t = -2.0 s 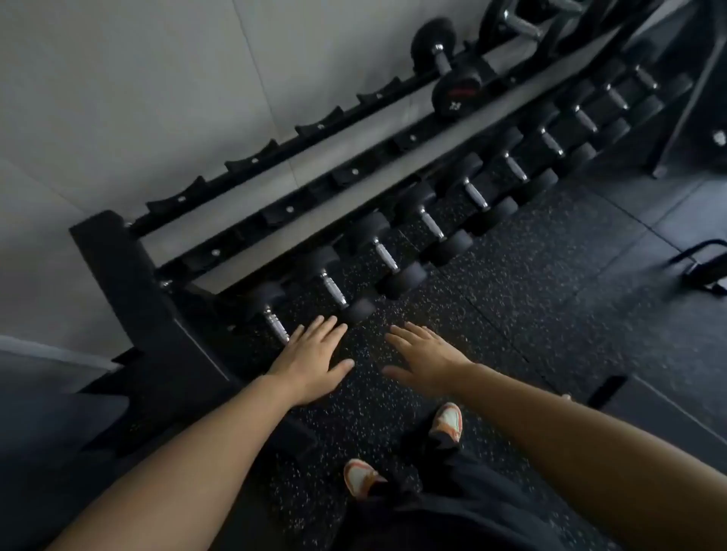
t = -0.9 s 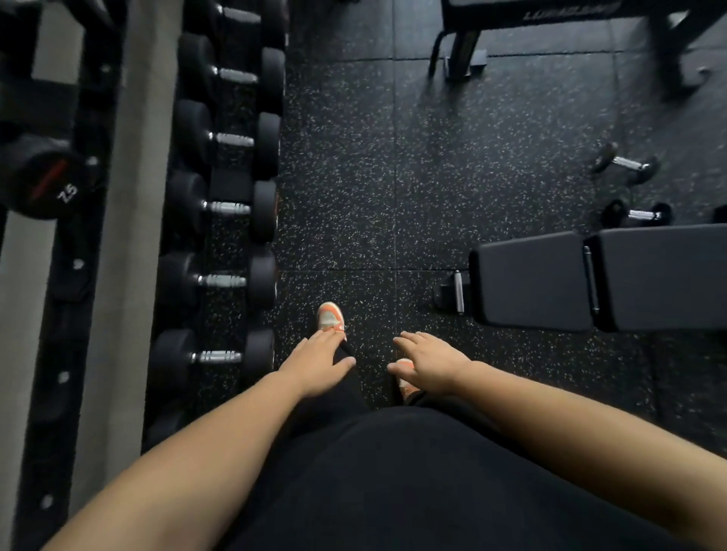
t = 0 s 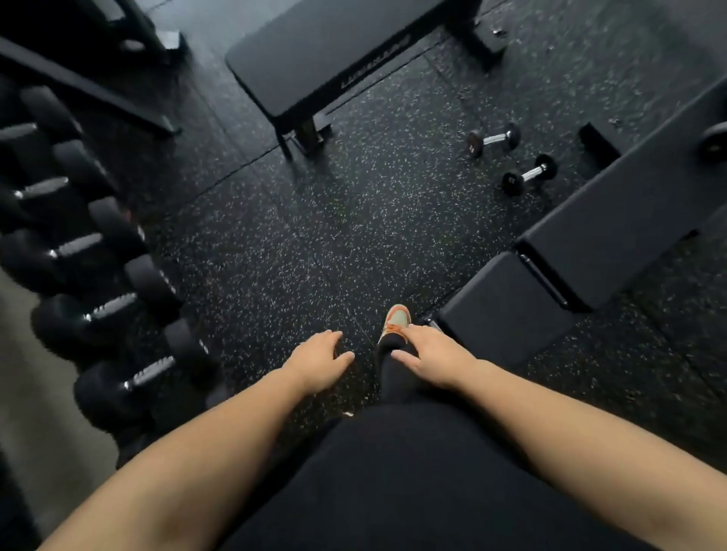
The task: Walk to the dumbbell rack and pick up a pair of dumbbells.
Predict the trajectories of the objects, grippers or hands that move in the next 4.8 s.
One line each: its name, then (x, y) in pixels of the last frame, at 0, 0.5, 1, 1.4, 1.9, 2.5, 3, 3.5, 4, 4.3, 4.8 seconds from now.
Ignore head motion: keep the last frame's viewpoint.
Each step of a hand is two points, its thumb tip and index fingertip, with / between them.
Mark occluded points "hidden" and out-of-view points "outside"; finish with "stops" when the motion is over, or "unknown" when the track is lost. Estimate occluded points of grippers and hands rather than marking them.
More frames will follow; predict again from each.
small black 2.5 dumbbell: (493, 140) (493, 140) (493, 140) (493, 140) (493, 140) (493, 140) (493, 140) (494, 140) (509, 128) (542, 95) (603, 18)
small black 2.5 dumbbell: (530, 175) (530, 175) (530, 175) (530, 175) (530, 175) (530, 175) (530, 175) (528, 179) (533, 168) (559, 138) (623, 78)
left hand: (351, 352)/(337, 330) (382, 197)/(374, 189) (420, 79)/(420, 78) (491, 47)/(489, 47) (550, 30)/(546, 31) (530, 86)/(531, 84) (511, 137)/(510, 126) (506, 139)/(497, 140) (522, 125)/(513, 129) (561, 90)/(547, 94) (629, 16)/(609, 25)
right hand: (396, 355)/(409, 342) (417, 208)/(430, 205) (446, 93)/(462, 104) (512, 58)/(519, 78) (573, 40)/(576, 63) (543, 98)/(548, 114) (523, 154)/(537, 163) (532, 168)/(536, 181) (537, 156)/(538, 167) (566, 124)/(563, 136) (639, 60)/(631, 78)

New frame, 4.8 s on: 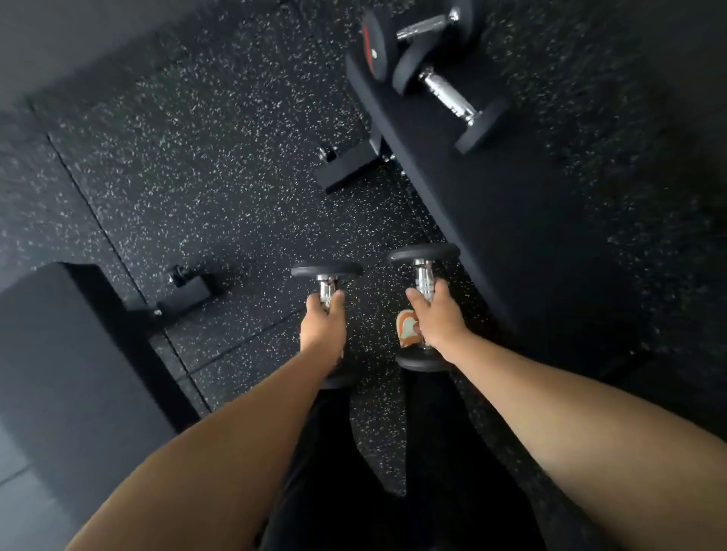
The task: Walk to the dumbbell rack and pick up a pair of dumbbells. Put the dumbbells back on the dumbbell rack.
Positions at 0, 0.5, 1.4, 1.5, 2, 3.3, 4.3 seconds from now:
small black 2.5 dumbbell: (327, 322) (347, 387) outside outside outside outside outside
small black 2.5 dumbbell: (425, 306) (445, 455) outside outside outside outside outside
left hand: (337, 291)/(324, 297) (380, 379)/(354, 351) outside outside outside outside outside
right hand: (409, 288)/(421, 289) (443, 431)/(454, 425) outside outside outside outside outside

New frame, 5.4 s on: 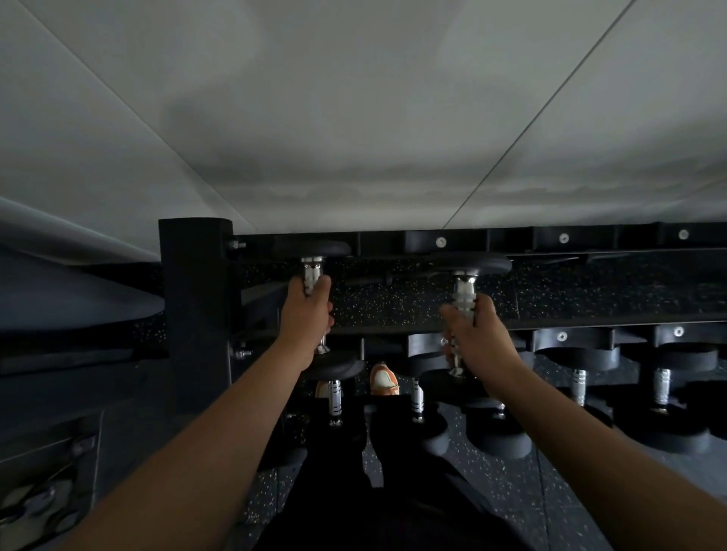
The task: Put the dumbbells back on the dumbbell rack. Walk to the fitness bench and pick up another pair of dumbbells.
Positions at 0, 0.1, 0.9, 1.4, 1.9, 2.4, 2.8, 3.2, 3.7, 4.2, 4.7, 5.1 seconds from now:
small black 2.5 dumbbell: (317, 304) (316, 306) (316, 304) (311, 290) (311, 290) (311, 290) hidden hidden hidden hidden hidden hidden
small black 2.5 dumbbell: (462, 323) (463, 316) (450, 301) (452, 298) (452, 298) (452, 298) hidden hidden hidden hidden hidden hidden
left hand: (325, 276)/(325, 277) (325, 277)/(325, 277) (338, 291)/(316, 280) (357, 355)/(333, 311) (364, 502)/(375, 450) outside outside outside outside outside outside outside
right hand: (444, 303)/(454, 307) (445, 299)/(455, 302) (437, 286)/(447, 280) (412, 345)/(444, 306) (383, 530)/(417, 486) outside outside outside outside outside outside outside

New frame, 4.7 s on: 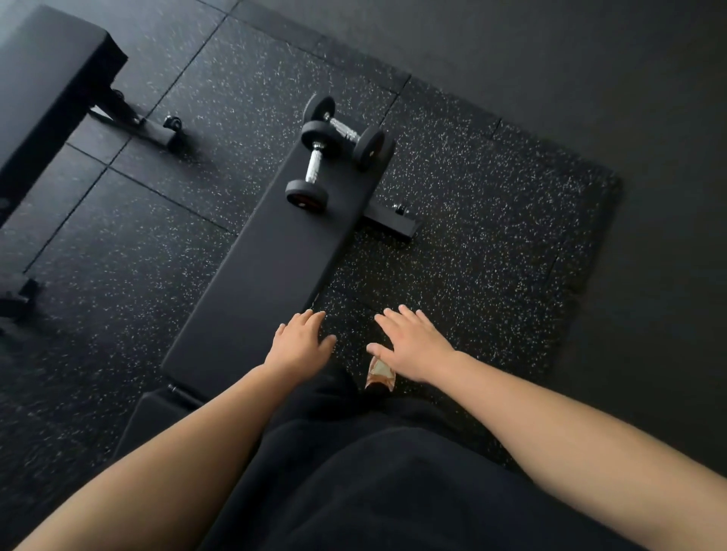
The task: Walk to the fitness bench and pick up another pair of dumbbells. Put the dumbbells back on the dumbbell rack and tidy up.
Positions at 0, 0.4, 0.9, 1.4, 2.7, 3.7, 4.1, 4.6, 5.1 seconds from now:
medium black dumbbell with chrome handle: (314, 166) (314, 166) (314, 166) (314, 166) (308, 170) (289, 305) (295, 432) outside outside
medium black dumbbell with chrome handle: (343, 130) (343, 130) (343, 130) (343, 130) (341, 128) (286, 222) (245, 349) (170, 505) outside
left hand: (333, 333)/(321, 309) (338, 249)/(327, 233) (327, 170)/(317, 161) (328, 142)/(311, 138) (312, 144)/(309, 156) (254, 293)/(264, 297) (250, 449)/(266, 441) outside outside
right hand: (370, 342)/(379, 310) (367, 251)/(375, 231) (351, 161)/(361, 151) (347, 121)/(354, 118) (324, 122)/(331, 126) (262, 232)/(272, 228) (228, 374)/(238, 359) (150, 549)/(166, 518) outside

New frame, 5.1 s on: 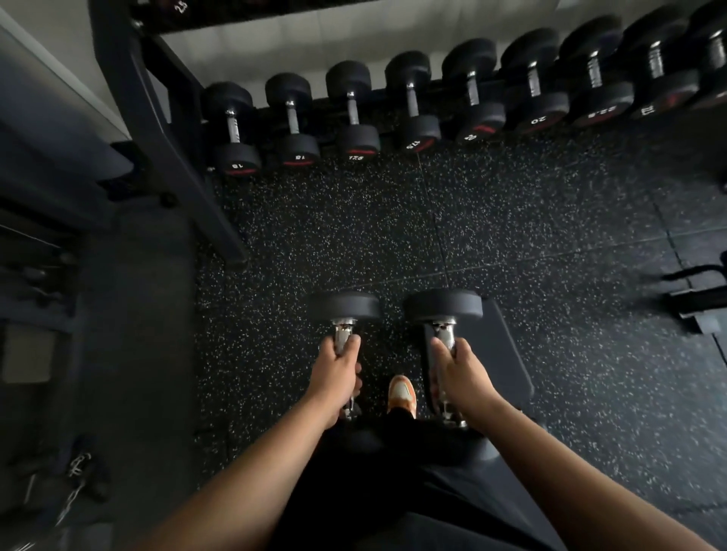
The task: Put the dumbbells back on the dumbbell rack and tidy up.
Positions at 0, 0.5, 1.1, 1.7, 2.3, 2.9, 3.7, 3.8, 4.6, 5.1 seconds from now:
medium black dumbbell with chrome handle: (345, 370) (302, 243) (310, 128) (341, 17) outside outside outside outside outside outside
medium black dumbbell with chrome handle: (448, 373) (389, 242) (397, 120) (426, 6) outside outside outside outside outside outside
left hand: (356, 334)/(354, 344) (312, 211)/(312, 223) (320, 100)/(319, 113) outside/(346, 8) outside outside outside outside outside outside
right hand: (436, 339)/(442, 356) (378, 216)/(383, 232) (387, 89)/(391, 111) outside/(417, 3) outside outside outside outside outside outside

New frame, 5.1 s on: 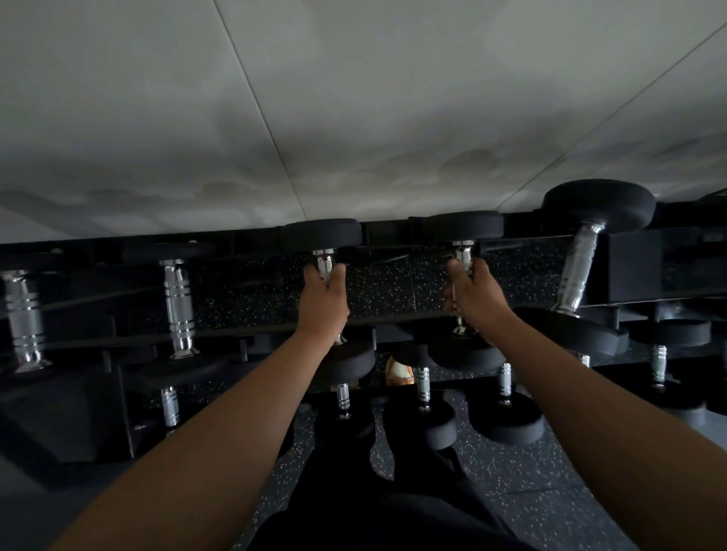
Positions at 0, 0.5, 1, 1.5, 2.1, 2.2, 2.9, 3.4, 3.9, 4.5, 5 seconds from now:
large black 7.5 dumbbell: (578, 269) (578, 269) (578, 269) (569, 269) (577, 270) (584, 270) (600, 278) stops
left hand: (340, 263)/(333, 270) (359, 271)/(313, 266) (518, 303)/(486, 266) (522, 288)/(480, 261) (522, 289)/(478, 263) (523, 289)/(479, 263) (525, 290)/(481, 266) (524, 292)/(482, 267) (526, 298)/(488, 273) (632, 304)/(591, 265) (681, 292)/(626, 257)
right hand: (451, 259)/(454, 268) (482, 271)/(492, 258) (591, 264)/(588, 261) (570, 242)/(564, 248) (573, 238)/(568, 247) (577, 238)/(572, 251) (587, 252)/(588, 261) (588, 253)/(585, 258) (604, 303)/(607, 276) outside outside

